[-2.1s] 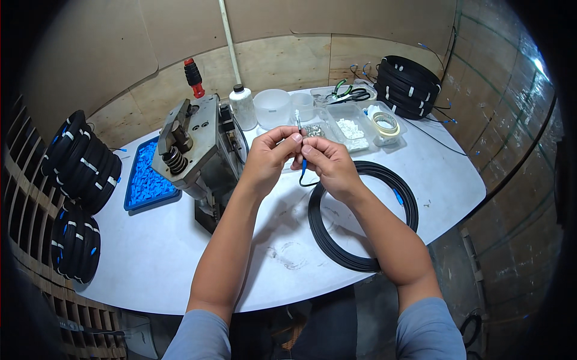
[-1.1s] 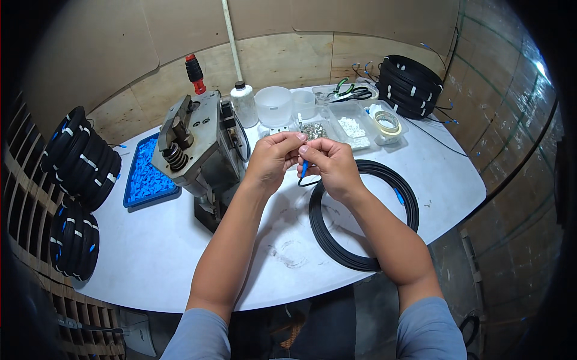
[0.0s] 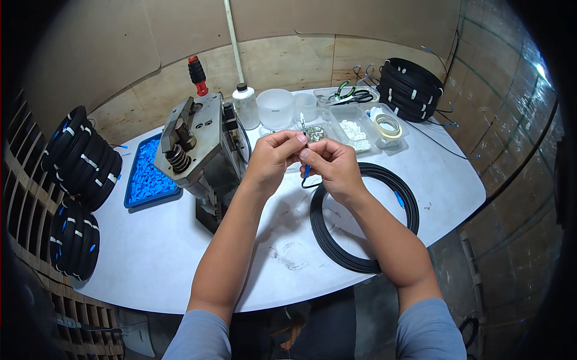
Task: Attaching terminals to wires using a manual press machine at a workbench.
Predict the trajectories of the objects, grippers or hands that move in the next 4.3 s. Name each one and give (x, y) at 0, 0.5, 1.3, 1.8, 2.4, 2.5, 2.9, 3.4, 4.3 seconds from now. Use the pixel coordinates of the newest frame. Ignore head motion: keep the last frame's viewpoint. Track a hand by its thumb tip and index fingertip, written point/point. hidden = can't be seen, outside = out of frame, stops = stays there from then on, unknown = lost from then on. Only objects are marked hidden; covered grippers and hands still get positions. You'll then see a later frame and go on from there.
coiled black cable with blue boots: (307, 171) (311, 171) (309, 171) (319, 173) (311, 173) (315, 177) (325, 178) (329, 174) (309, 177)
left hand: (301, 135)/(305, 139) (300, 136)/(306, 139) (302, 136)/(308, 139) (308, 132)/(305, 125) (122, 135)/(125, 135) (134, 150)/(137, 150) (156, 169)/(155, 166) (155, 167)/(155, 164) (113, 99)/(125, 83)
right hand: (304, 152)/(302, 155) (305, 150)/(303, 153) (308, 147)/(304, 151) (314, 145)/(312, 150) (309, 152)/(309, 156) (315, 155)/(315, 158) (326, 157)/(325, 160) (330, 154)/(329, 157) (307, 159)/(307, 162)

